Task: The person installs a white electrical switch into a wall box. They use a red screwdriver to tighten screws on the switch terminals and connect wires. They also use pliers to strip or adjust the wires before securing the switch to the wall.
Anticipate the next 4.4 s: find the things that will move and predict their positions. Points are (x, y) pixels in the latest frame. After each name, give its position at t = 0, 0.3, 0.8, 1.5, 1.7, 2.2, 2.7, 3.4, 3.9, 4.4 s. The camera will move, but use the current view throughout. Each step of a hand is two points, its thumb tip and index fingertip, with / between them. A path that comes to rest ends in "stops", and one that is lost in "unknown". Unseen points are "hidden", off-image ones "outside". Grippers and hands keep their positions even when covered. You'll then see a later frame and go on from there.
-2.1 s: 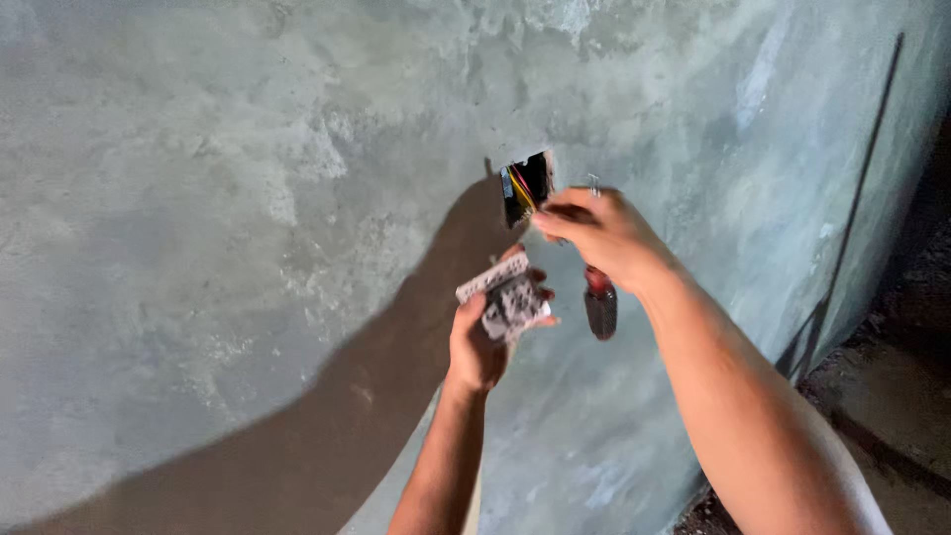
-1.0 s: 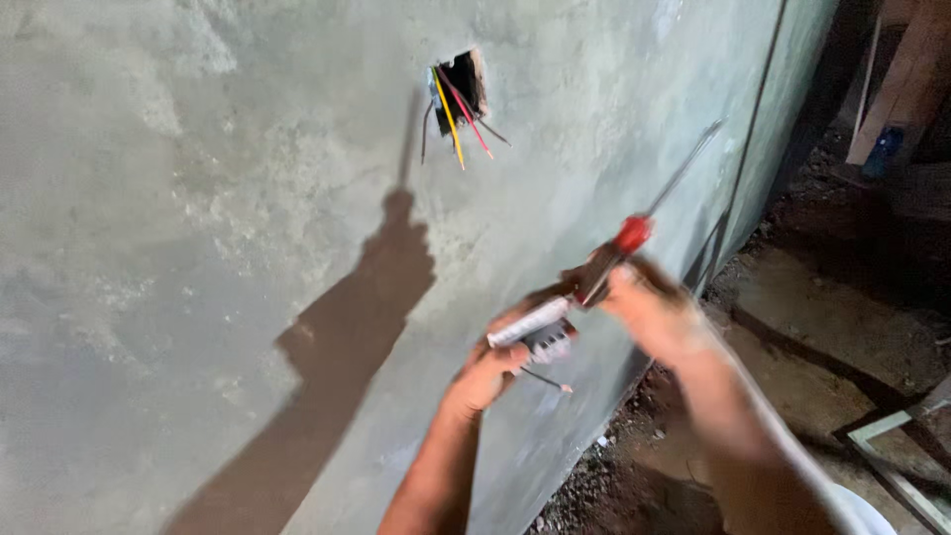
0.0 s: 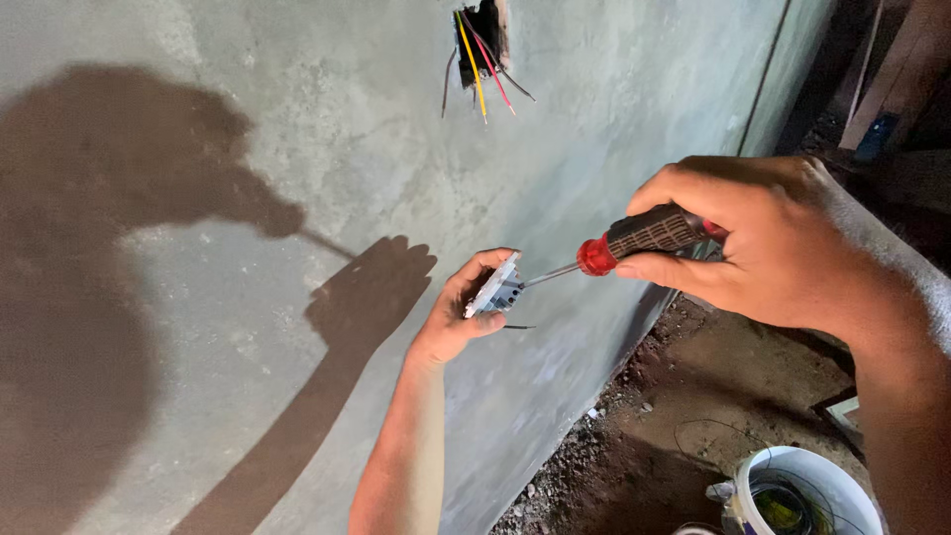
white electrical switch: (495, 285) (493, 284) (502, 280) (506, 273) (497, 264) (498, 262) (484, 277) (458, 289) (472, 297) (461, 295)
red and black screwdriver: (612, 250) (582, 251) (590, 236) (579, 213) (564, 186) (562, 181) (511, 180) (470, 161) (482, 174) (466, 156)
left hand: (502, 322)/(515, 258) (504, 316)/(510, 259) (519, 312)/(515, 254) (514, 306)/(522, 250) (501, 291)/(510, 240) (502, 288)/(509, 241) (478, 285)/(498, 242) (428, 281)/(494, 248) (457, 294)/(508, 257) (435, 293)/(494, 252)
right hand: (622, 277)/(642, 213) (587, 250)/(642, 220) (590, 223)/(629, 188) (551, 202)/(568, 144) (549, 194)/(567, 109) (529, 147)/(575, 88) (494, 154)/(486, 74) (445, 127)/(443, 29) (450, 167)/(459, 56) (417, 130)/(444, 36)

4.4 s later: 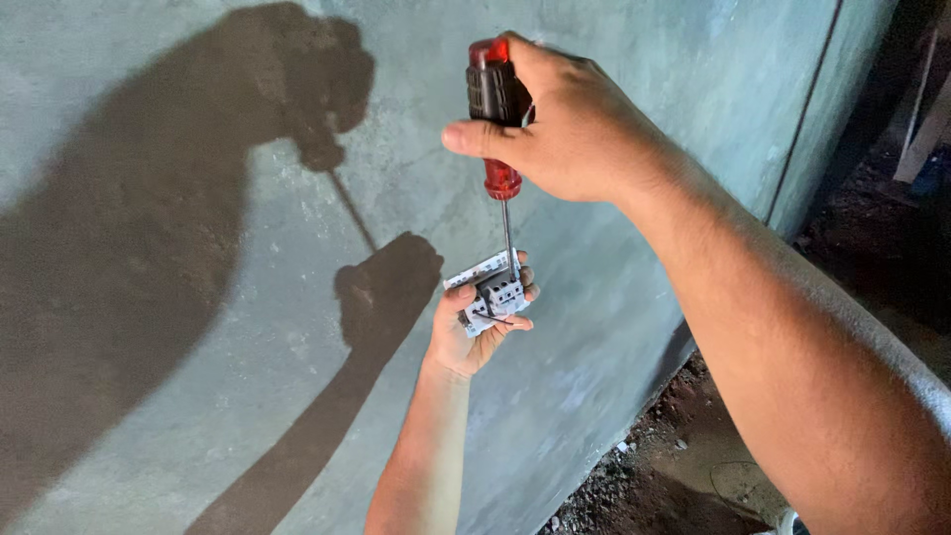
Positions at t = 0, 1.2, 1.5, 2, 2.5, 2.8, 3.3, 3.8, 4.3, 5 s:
white electrical switch: (489, 293) (496, 299) (495, 300) (503, 301) (499, 301) (500, 303) (500, 302) (493, 263) (504, 239) (545, 217)
red and black screwdriver: (501, 166) (498, 171) (504, 171) (494, 181) (511, 172) (512, 173) (504, 169) (660, 207) (562, 129) (597, 166)
left hand: (466, 288)/(520, 257) (472, 295)/(533, 265) (474, 300)/(533, 266) (486, 301)/(539, 267) (476, 299)/(538, 266) (477, 298)/(539, 266) (476, 299)/(540, 267) (479, 253)/(514, 224) (517, 263)/(500, 198) (605, 205)/(514, 189)
right hand: (461, 144)/(488, 68) (453, 149)/(457, 50) (462, 141)/(475, 35) (456, 139)/(454, 64) (474, 108)/(472, 43) (480, 119)/(473, 50) (473, 120)/(467, 47) (606, 126)/(630, 136) (528, 137)/(546, 139) (534, 132)/(538, 139)

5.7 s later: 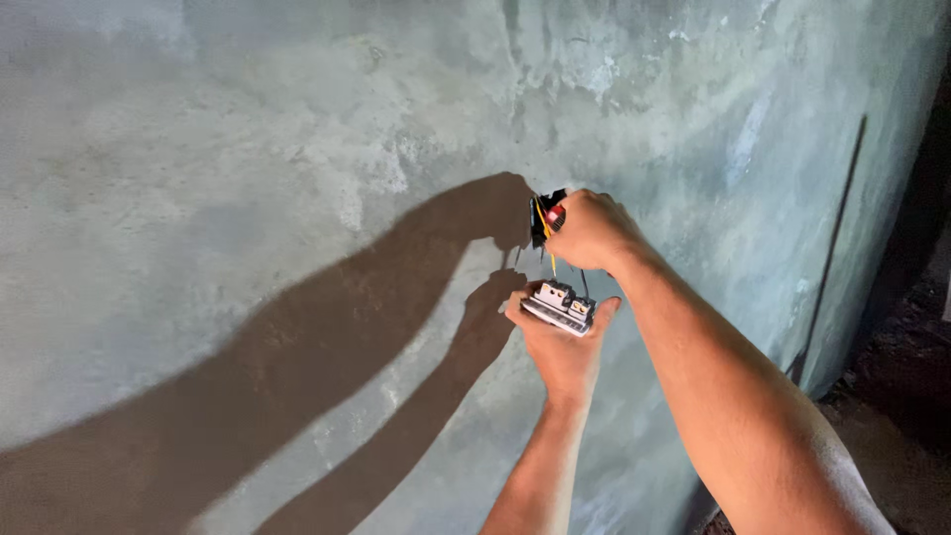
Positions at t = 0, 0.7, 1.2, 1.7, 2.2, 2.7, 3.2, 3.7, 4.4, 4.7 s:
white electrical switch: (559, 309) (558, 307) (560, 307) (561, 313) (553, 306) (557, 300) (555, 296) (548, 288) (549, 291) (543, 295)
red and black screwdriver: (557, 217) (606, 269) (604, 270) (604, 270) (604, 270) (605, 259) (605, 268) (568, 200) (514, 242) (495, 266)
left hand: (616, 302)/(533, 289) (610, 295)/(534, 290) (609, 298)/(538, 291) (609, 312)/(538, 295) (603, 296)/(529, 286) (616, 290)/(531, 285) (601, 309)/(527, 273) (589, 299)/(528, 274) stops
right hand: (556, 246)/(559, 234) (549, 252)/(552, 248) (548, 256)/(554, 250) (546, 257)/(550, 250) (544, 256)/(552, 251) (549, 253)/(551, 246) (543, 251)/(551, 242) (560, 203)/(560, 137) (504, 268)/(506, 214) (492, 288)/(473, 242)

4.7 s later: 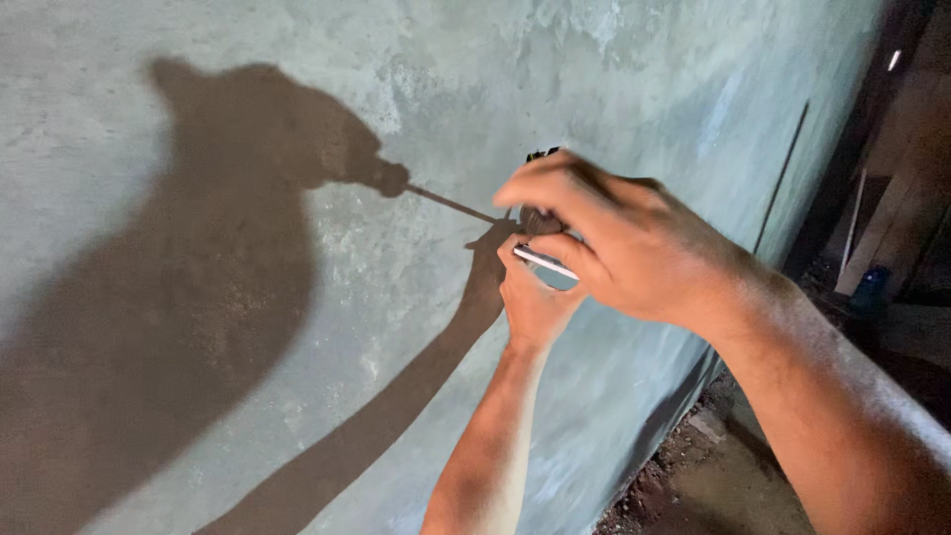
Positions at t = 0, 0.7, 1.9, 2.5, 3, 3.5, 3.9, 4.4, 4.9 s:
white electrical switch: (545, 260) (532, 249) (551, 236) (555, 235) (561, 241) (559, 240) (570, 238) stops
red and black screwdriver: (541, 221) hidden (594, 229) (624, 242) (635, 238) (621, 242) (641, 227) (636, 235) (642, 244)
left hand: (600, 269)/(528, 235) (595, 247)/(537, 218) (593, 248)/(537, 219) (584, 248)/(538, 219) (562, 248)/(542, 217) (553, 248)/(540, 218) stops
right hand: (530, 248)/(517, 189) (528, 258)/(529, 211) (576, 257)/(621, 210) (616, 270)/(634, 233) (646, 269)/(639, 215) (621, 280)/(639, 233) (620, 252)/(665, 216) (627, 271)/(656, 219) (652, 291)/(670, 244)

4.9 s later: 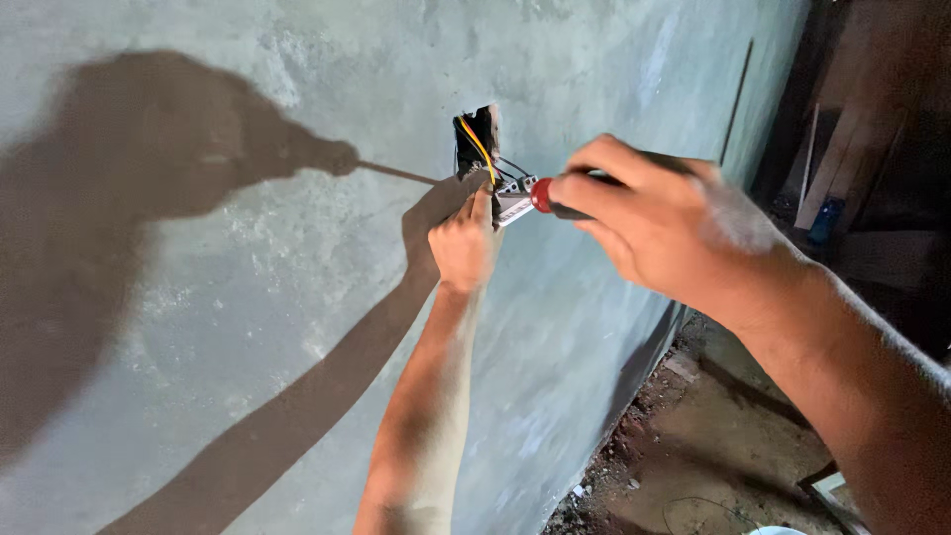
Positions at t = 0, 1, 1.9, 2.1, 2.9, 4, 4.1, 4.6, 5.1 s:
red and black screwdriver: (551, 195) (564, 203) (555, 201) (534, 205) (606, 154) (594, 160) (602, 160) (626, 162) (597, 199)
left hand: (496, 211)/(487, 185) (491, 208)/(488, 183) (493, 210)/(489, 184) (489, 208)/(487, 183) (522, 214)/(493, 190) (497, 176)/(491, 175) (500, 232)/(486, 169) (495, 222)/(486, 197) (493, 224)/(482, 198)
right hand: (567, 241)/(576, 192) (562, 237)/(586, 195) (575, 226)/(563, 212) (550, 247)/(550, 228) (574, 187)/(577, 189) (544, 197)/(545, 195) (549, 194)/(545, 193) (629, 209)/(662, 174) (611, 235)/(617, 177)

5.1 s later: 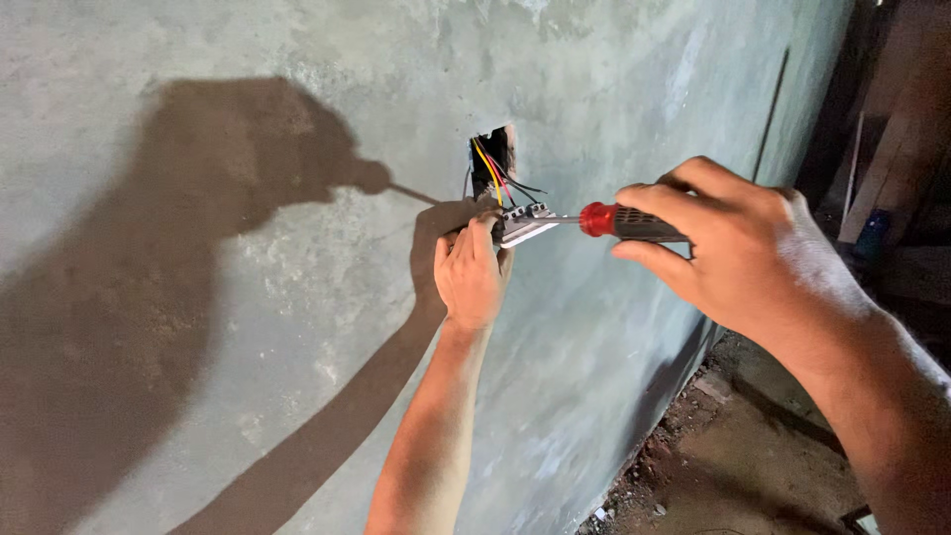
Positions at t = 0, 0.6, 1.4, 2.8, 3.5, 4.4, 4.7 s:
white electrical switch: (526, 224) (521, 225) (522, 229) (541, 226) (543, 235) stops
red and black screwdriver: (605, 220) (565, 214) (551, 218) (658, 196) (572, 157) (587, 165) (584, 166)
red wire: (501, 175) (501, 175) (501, 175) hidden hidden hidden (553, 175)
left hand: (506, 241)/(495, 216) (498, 240)/(489, 218) (495, 241)/(494, 224) (540, 188)/(557, 177) (535, 184)/(554, 170) (542, 181)/(542, 176) (543, 176)/(544, 170)
right hand: (618, 256)/(625, 199) (587, 239)/(561, 207) (573, 259)/(562, 220) (618, 231)/(636, 212) (559, 209)/(565, 189) (558, 193)/(564, 192) (557, 199)/(558, 196)

